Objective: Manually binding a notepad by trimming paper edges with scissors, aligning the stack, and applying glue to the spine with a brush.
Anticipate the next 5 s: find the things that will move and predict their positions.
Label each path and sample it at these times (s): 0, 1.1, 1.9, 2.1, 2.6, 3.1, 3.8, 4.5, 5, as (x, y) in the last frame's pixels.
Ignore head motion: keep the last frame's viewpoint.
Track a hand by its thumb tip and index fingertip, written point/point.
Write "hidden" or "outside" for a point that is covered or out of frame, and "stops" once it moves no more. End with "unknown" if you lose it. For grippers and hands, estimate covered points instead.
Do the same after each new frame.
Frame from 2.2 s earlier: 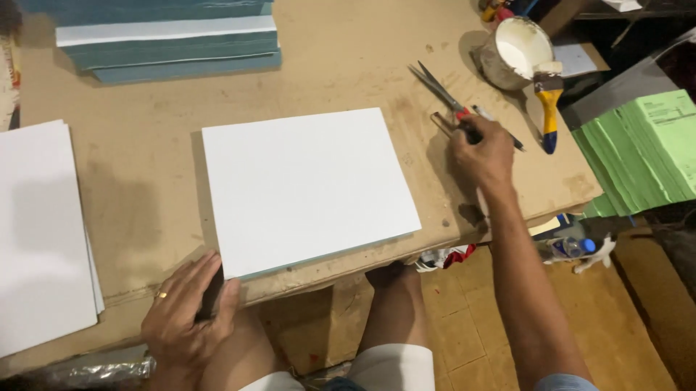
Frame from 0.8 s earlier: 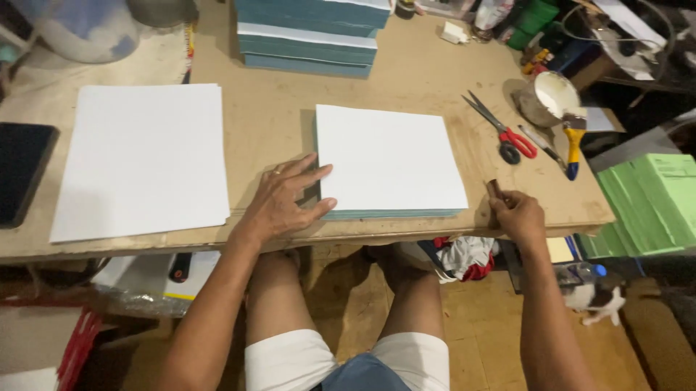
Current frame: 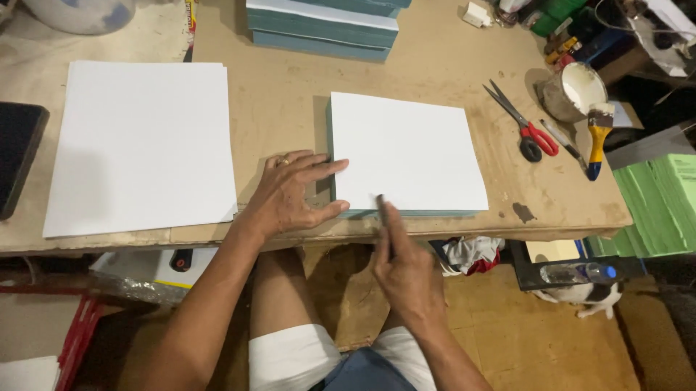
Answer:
white notepad stack with teal spine: (406, 156) (406, 156) (406, 156) (406, 156) (406, 156) (406, 156) (406, 156) (406, 158) (390, 205)
flat brown creasing stick: (383, 212) (498, 208) (494, 207) (467, 204) (378, 210) (525, 186) (522, 171) stops
left hand: (344, 207)/(349, 164) (351, 209)/(352, 162) (355, 211)/(353, 163) (355, 210)/(354, 162) (356, 213)/(355, 163) (353, 231)/(335, 149) (356, 213)/(360, 209) (376, 180)/(334, 158) (373, 270)/(330, 186)
right hand: (382, 238)/(380, 204) (496, 223)/(498, 196) (491, 229)/(500, 196) (464, 225)/(472, 197) (385, 244)/(386, 202) (529, 189)/(543, 175) (455, 223)/(447, 209) (502, 191)/(501, 177) (482, 272)/(488, 253)

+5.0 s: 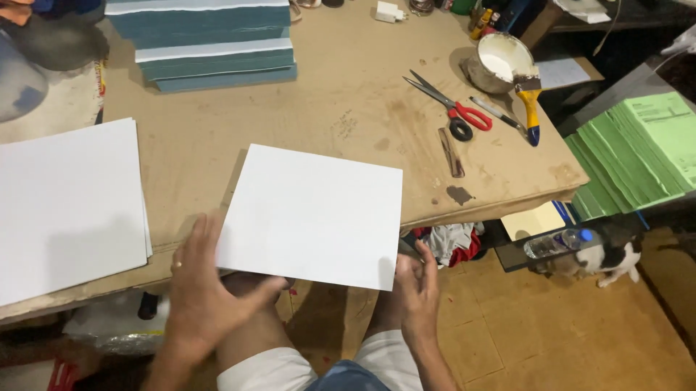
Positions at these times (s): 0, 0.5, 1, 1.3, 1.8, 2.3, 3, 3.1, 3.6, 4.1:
white notepad stack with teal spine: (313, 215) (323, 258) (352, 266) (300, 219) (299, 235) (293, 222) (293, 231) (277, 227) (277, 224) (270, 230)
red and black scissors: (452, 106) (452, 106) (452, 106) (452, 106) (452, 106) (461, 107) (512, 208) (484, 254) (443, 289) (453, 317)
left hand: (280, 285)/(216, 212) (322, 307)/(335, 293) (323, 306)/(292, 234) (264, 230)/(269, 216) (281, 271)/(276, 248) (339, 265)/(333, 257) (304, 298)/(297, 271) (252, 288)/(264, 270) (245, 321)/(250, 329) (243, 304)/(253, 294)
right hand: (404, 265)/(419, 244) (393, 328)/(411, 287) (404, 323)/(445, 275) (337, 194)/(329, 170) (475, 122)/(474, 121) (464, 125)/(468, 126) (522, 252)/(503, 221) (492, 300)/(474, 282) (450, 334)/(437, 318) (470, 357)/(446, 328)

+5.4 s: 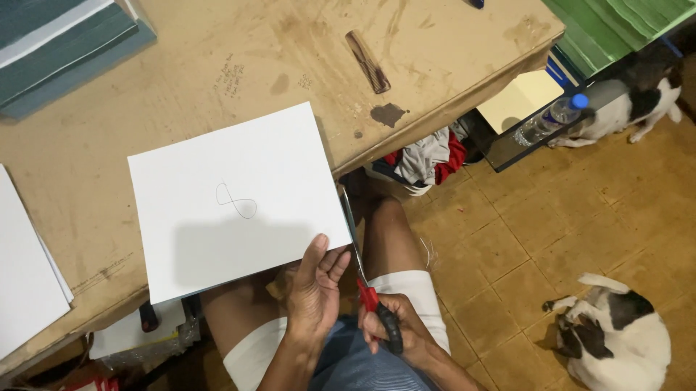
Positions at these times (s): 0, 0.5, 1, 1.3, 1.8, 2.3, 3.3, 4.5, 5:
red and black scissors: (363, 279) (370, 279) (365, 281) (365, 281) (364, 281) (364, 281) (381, 265) (365, 301) (360, 299)
left hand: (322, 242)/(320, 238) (325, 240)/(321, 236) (325, 242)/(323, 242) (325, 241)/(325, 242) (325, 241)/(322, 242) (325, 242)/(322, 247) (322, 255)/(316, 244) (294, 265)/(303, 258) (308, 267)/(303, 257)
right hand: (364, 318)/(362, 328) (375, 320)/(373, 332) (360, 318)/(371, 331) (355, 318)/(368, 327) (352, 320)/(376, 331) (357, 315)/(372, 326) (370, 295)/(384, 318) (373, 353)/(367, 352) (367, 344)/(364, 353)

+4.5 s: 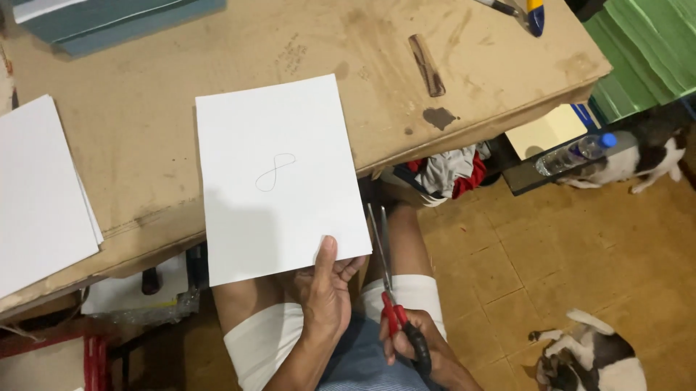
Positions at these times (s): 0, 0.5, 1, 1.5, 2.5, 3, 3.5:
white notepad stack with teal spine: (280, 177) (280, 175) (279, 174) (279, 176) (277, 189) (281, 210) (281, 210)
red and black scissors: (388, 290) (383, 287) (377, 285) (374, 284) (374, 276) (376, 287) (383, 296)
left hand: (330, 242)/(336, 237) (340, 247)/(335, 237) (341, 246)/(336, 240) (340, 245)/(337, 236) (303, 257)/(317, 249) (311, 276)/(301, 258) (307, 278)/(313, 264)
right hand: (394, 339)/(382, 339) (388, 330)/(381, 340) (378, 325)/(370, 329) (365, 323)/(375, 332) (366, 316)/(375, 323) (360, 317)/(390, 329) (380, 340)/(395, 349)

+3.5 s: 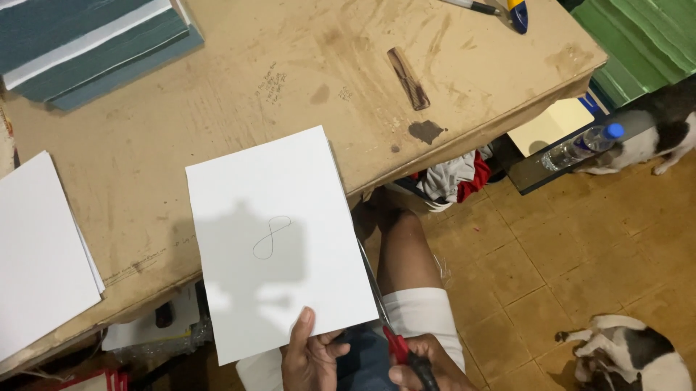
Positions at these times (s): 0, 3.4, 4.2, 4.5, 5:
white notepad stack with teal spine: (277, 242) hidden (271, 264) (231, 217) (234, 215)
red and black scissors: (387, 324) (370, 292) (428, 191) (382, 229) (428, 263)
right hand: (386, 372)/(404, 381) (356, 334)/(368, 336) (374, 208)/(393, 217) (339, 252)/(356, 250) (400, 294)/(404, 287)

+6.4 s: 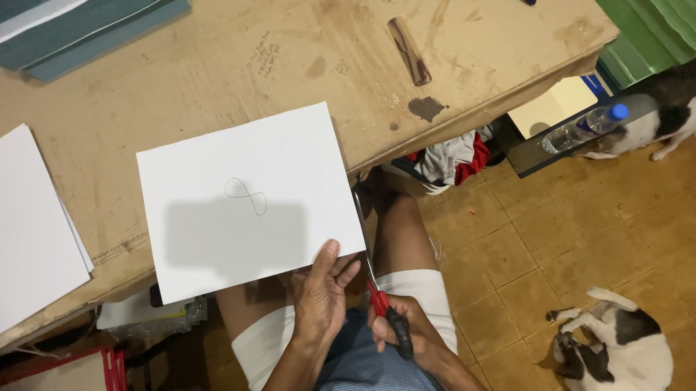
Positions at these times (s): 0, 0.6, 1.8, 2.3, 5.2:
white notepad stack with teal spine: (248, 200) (249, 200) (256, 207) (265, 248) (268, 269)
red and black scissors: (373, 282) (375, 284) (378, 286) (381, 286) (472, 104)
left hand: (336, 246)/(333, 251) (332, 242)/(332, 241) (287, 257)/(283, 252) (300, 295)/(300, 279) (304, 341)/(278, 324)
right hand: (372, 322)/(374, 332) (363, 319)/(388, 330) (371, 324)/(384, 330) (366, 319)/(366, 316) (439, 148)/(471, 148)

